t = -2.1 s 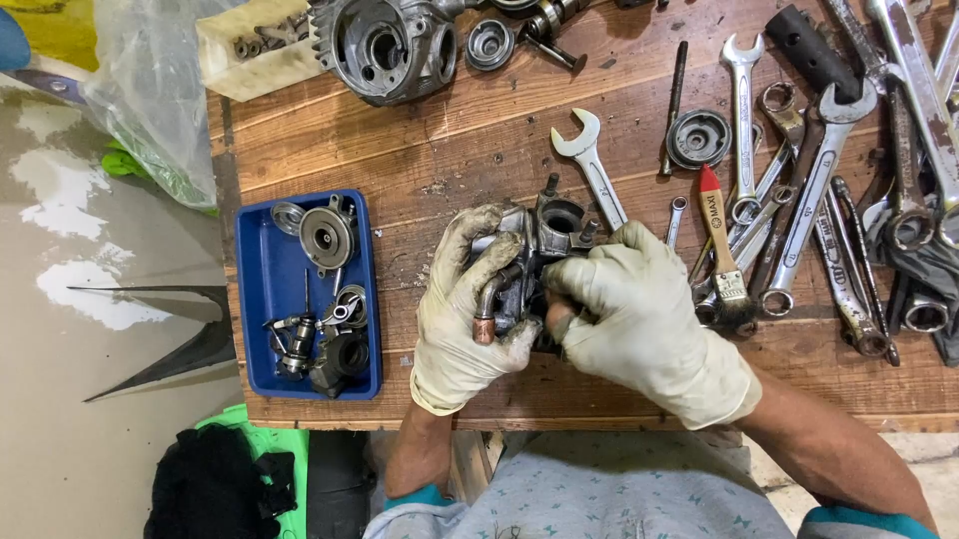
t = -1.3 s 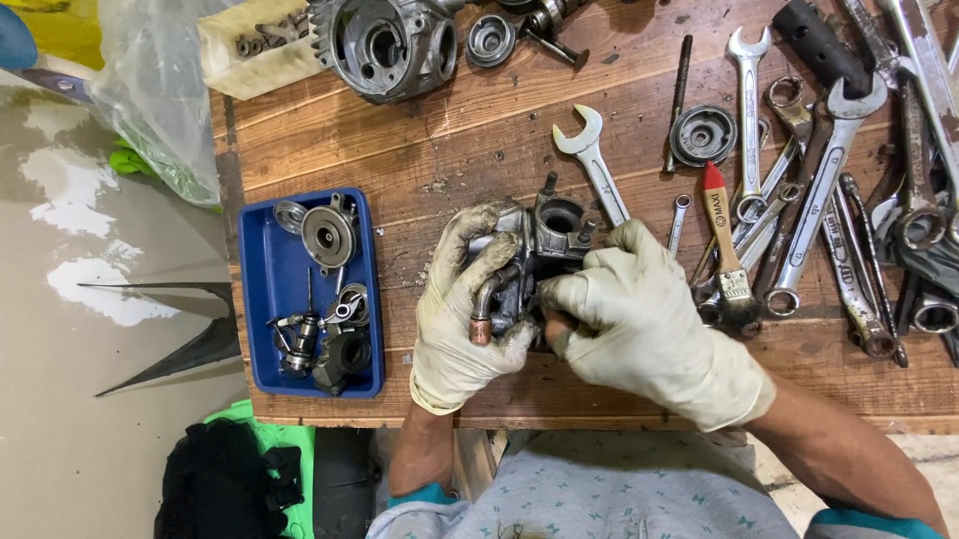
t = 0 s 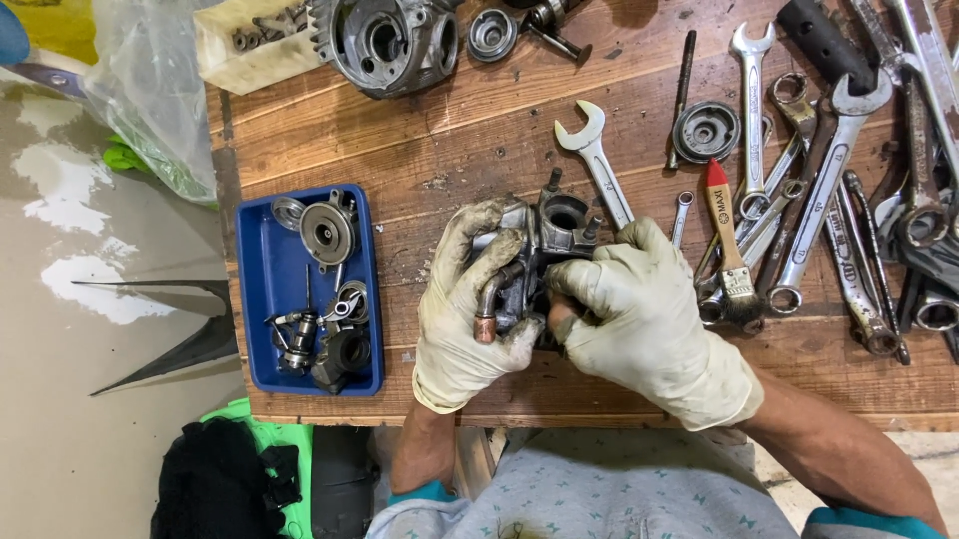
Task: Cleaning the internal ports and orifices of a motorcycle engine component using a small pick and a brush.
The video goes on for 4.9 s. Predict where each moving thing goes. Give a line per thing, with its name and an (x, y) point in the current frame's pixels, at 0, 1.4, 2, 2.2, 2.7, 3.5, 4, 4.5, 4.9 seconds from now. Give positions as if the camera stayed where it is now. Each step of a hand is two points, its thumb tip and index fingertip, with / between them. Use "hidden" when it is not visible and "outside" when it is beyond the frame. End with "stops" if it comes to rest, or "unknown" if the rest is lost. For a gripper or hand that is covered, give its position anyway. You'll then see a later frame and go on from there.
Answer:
grey engine cylinder head with copper-tipped pipe: (533, 269) (549, 274) (551, 276) (552, 276) (544, 274) (523, 269) (519, 268) (531, 270) (532, 271)
thin metal wire pick: hidden hidden hidden hidden hidden (530, 280) (521, 295) (540, 263) (539, 263)
left hand: (540, 313)/(516, 234) (552, 310)/(528, 239) (551, 307)/(536, 238) (551, 304)/(535, 238) (546, 302)/(526, 236) (530, 310)/(496, 236) (520, 312)/(491, 240) (527, 309)/(504, 239) (524, 302)/(510, 240)
right hand: (562, 292)/(554, 292) (562, 297)/(572, 291) (569, 307)/(582, 301) (571, 298)/(577, 289) (563, 293)/(573, 291) (549, 289)/(548, 290) (548, 308)/(543, 294) (567, 284)/(563, 271) (576, 286)/(568, 286)

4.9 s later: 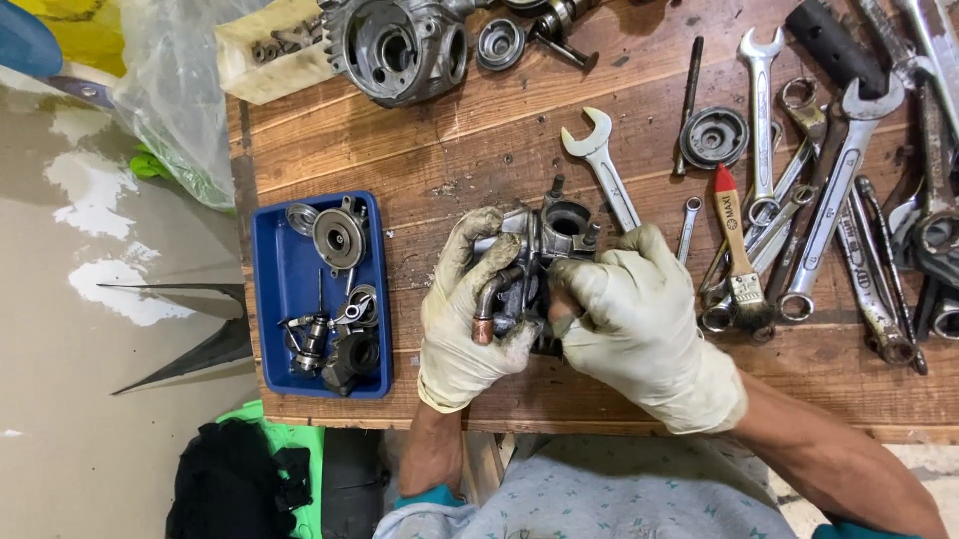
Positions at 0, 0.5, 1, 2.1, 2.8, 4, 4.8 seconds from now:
right hand: (579, 291)/(571, 291) (582, 295)/(574, 285) (576, 287)/(562, 280) (554, 276)/(549, 286) (559, 284)/(557, 291) (564, 274)/(573, 273) (572, 285)/(590, 279)

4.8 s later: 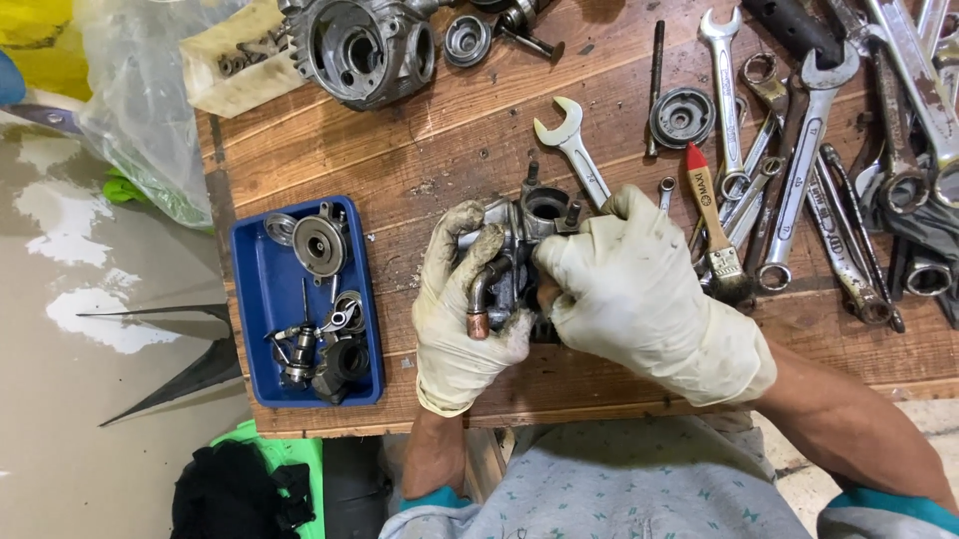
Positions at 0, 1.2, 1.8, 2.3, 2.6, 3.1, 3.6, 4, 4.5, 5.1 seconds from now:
grey engine cylinder head with copper-tipped pipe: (520, 266) (534, 290) (572, 301) (574, 270) (576, 270) (570, 273) (568, 275) (568, 275) (566, 277) (545, 272)
thin metal wire pick: hidden (641, 330) (614, 336) (589, 290) hidden hidden hidden hidden hidden (559, 292)
left hand: (522, 294)/(498, 234) (531, 340)/(495, 257) (559, 349)/(555, 279) (572, 305)/(572, 249) (569, 302)/(578, 249) (556, 310)/(569, 251) (556, 314)/(570, 254) (559, 321)/(567, 253) (545, 316)/(565, 253) (539, 309)/(535, 242)
right hand: (551, 270)/(568, 263) (674, 342)/(661, 328) (652, 348)/(654, 329) (626, 318)/(602, 297) (596, 329)/(586, 294) (601, 319)/(590, 298) (598, 336)/(579, 318) (610, 324)/(589, 304) (596, 328)/(577, 308) (586, 325)/(573, 303)

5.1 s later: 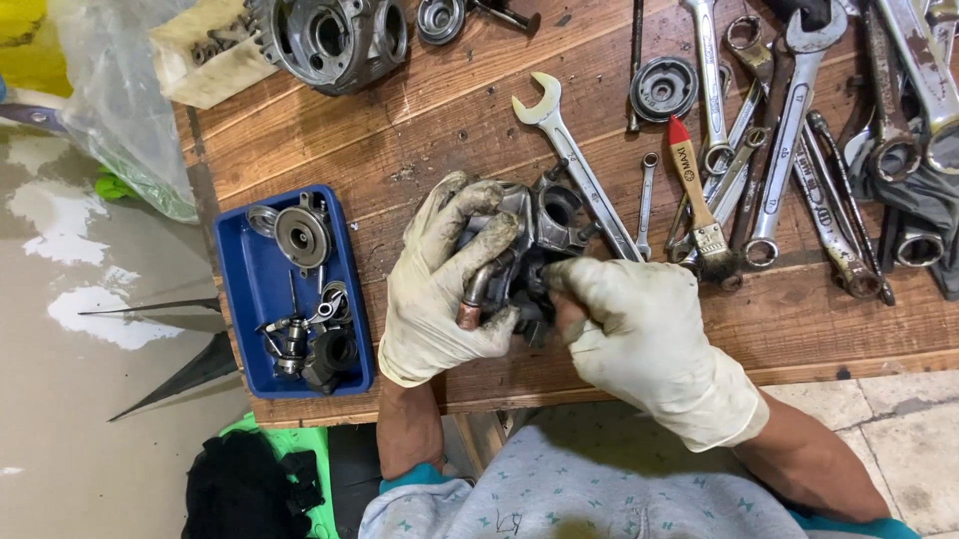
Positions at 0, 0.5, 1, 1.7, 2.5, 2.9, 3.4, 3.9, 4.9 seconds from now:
grey engine cylinder head with copper-tipped pipe: (523, 256) (526, 258) (525, 260) (530, 261) (531, 262) (532, 262) (532, 262) (539, 266) (545, 266)
left hand: (519, 294)/(511, 225) (510, 292)/(518, 233) (510, 286)/(523, 232) (515, 295)/(525, 234) (527, 293)/(529, 237) (518, 301)/(525, 234) (526, 298)/(529, 234) (538, 302)/(534, 239) (535, 298)/(541, 237)
right hand: (571, 308)/(556, 286) (562, 301)/(568, 307) (580, 295)/(575, 294) (590, 315)/(577, 283) (594, 287)/(587, 297) (592, 332)/(558, 288) (586, 321)/(567, 303) (603, 327)/(572, 296) (597, 313)/(563, 273)

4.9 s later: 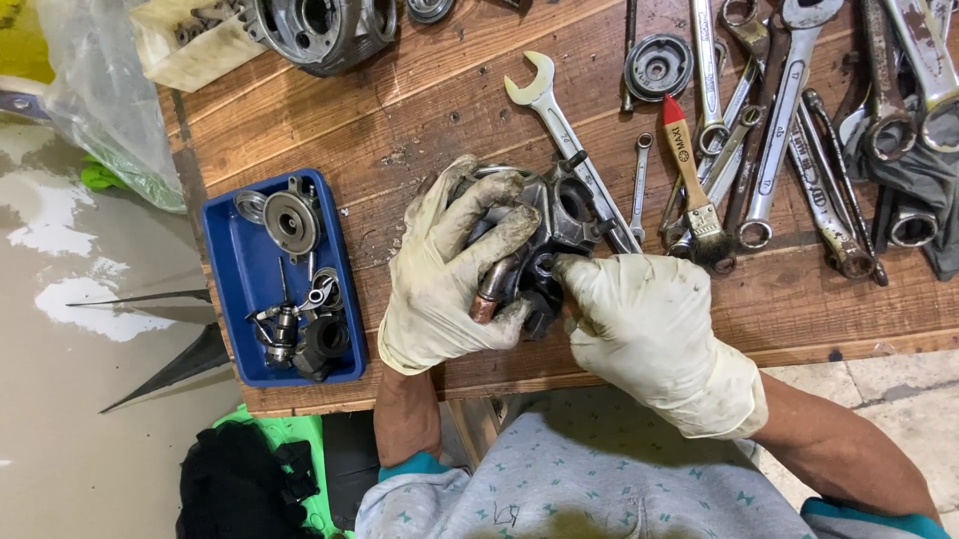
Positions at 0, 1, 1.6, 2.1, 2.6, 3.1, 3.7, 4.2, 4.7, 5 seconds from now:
grey engine cylinder head with copper-tipped pipe: (536, 246) (550, 248) (546, 246) (563, 243) (559, 241) (539, 232) (514, 233) (471, 216) (467, 228) (466, 233)
thin metal wire pick: hidden hidden hidden hidden hidden hidden (535, 260) (503, 249) hidden hidden
left hand: (528, 279)/(533, 216) (541, 280)/(550, 225) (541, 283)/(542, 222) (549, 278)/(559, 227) (555, 275)/(560, 225) (526, 279)/(535, 222) (490, 294)/(495, 209) (436, 270)/(446, 186) (457, 263)/(448, 194) (459, 264)/(449, 196)
right hand: (590, 296)/(556, 255) (594, 300)/(578, 281) (602, 308)/(588, 273) (590, 312)/(582, 292) (599, 322)/(585, 287) (591, 300)/(581, 292) (557, 292)/(552, 266) (540, 280)/(521, 243) (531, 250)/(527, 259) (546, 261)/(531, 259)

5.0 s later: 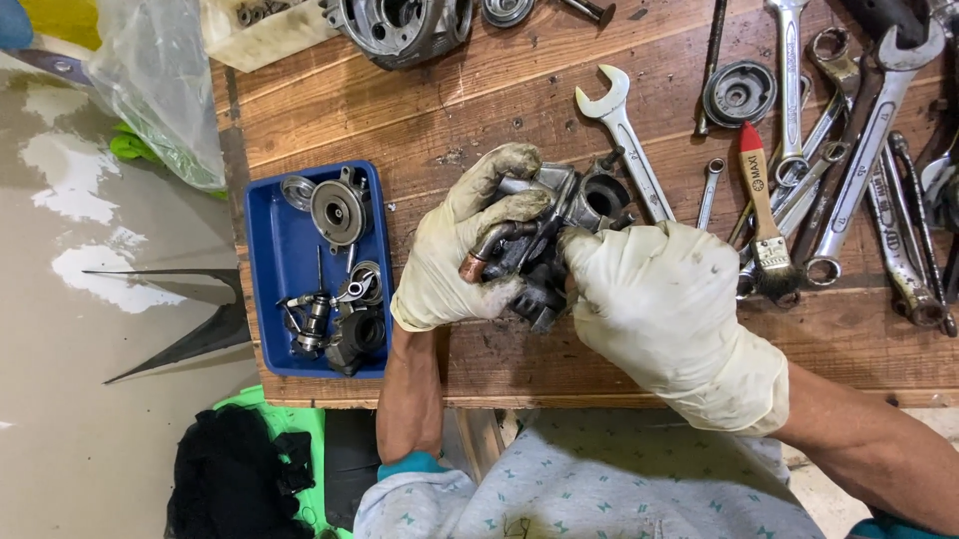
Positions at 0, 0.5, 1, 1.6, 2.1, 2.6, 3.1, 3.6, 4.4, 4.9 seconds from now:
right hand: (619, 276)/(608, 273) (592, 276)/(577, 251) (583, 269)/(595, 266) (595, 269)/(594, 255) (588, 270)/(588, 247) (599, 261)/(602, 277) (583, 255)/(610, 292) (576, 281)/(578, 263) (590, 294)/(574, 272) (616, 275)/(595, 270)

